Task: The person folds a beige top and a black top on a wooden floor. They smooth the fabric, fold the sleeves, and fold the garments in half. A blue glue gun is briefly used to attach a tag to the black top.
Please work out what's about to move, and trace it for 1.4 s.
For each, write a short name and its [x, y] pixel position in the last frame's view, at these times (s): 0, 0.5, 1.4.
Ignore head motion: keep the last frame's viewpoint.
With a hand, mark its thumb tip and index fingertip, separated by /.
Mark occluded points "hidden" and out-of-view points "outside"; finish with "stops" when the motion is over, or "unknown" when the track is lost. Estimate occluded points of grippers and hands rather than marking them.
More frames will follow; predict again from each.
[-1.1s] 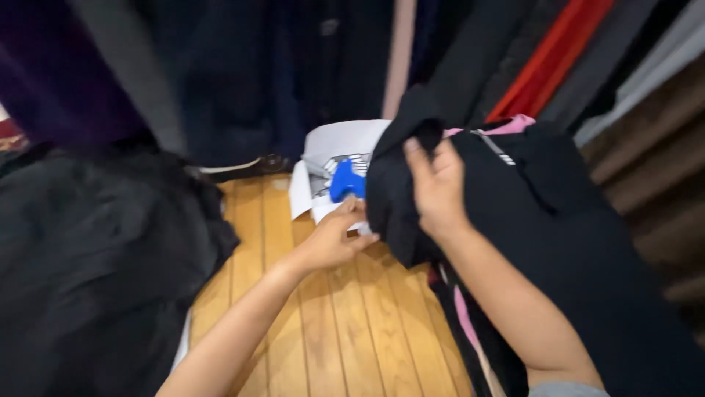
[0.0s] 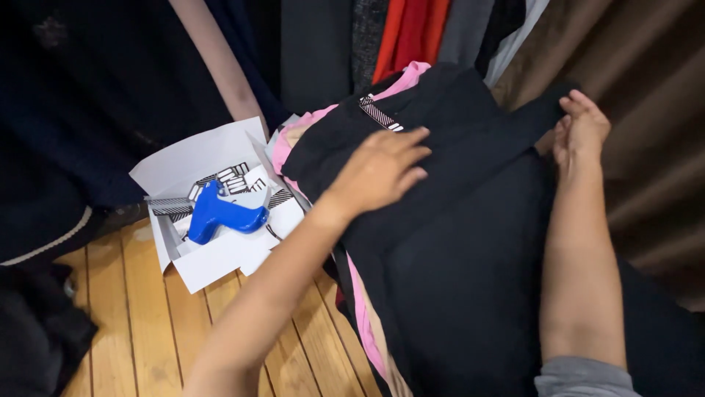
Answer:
black top: [463, 248] [474, 252] [473, 262]
left hand: [421, 174]/[426, 151] [434, 188]/[433, 151] [443, 207]/[443, 163]
right hand: [565, 103]/[577, 90] [526, 121]/[531, 109] [444, 151]/[447, 131]

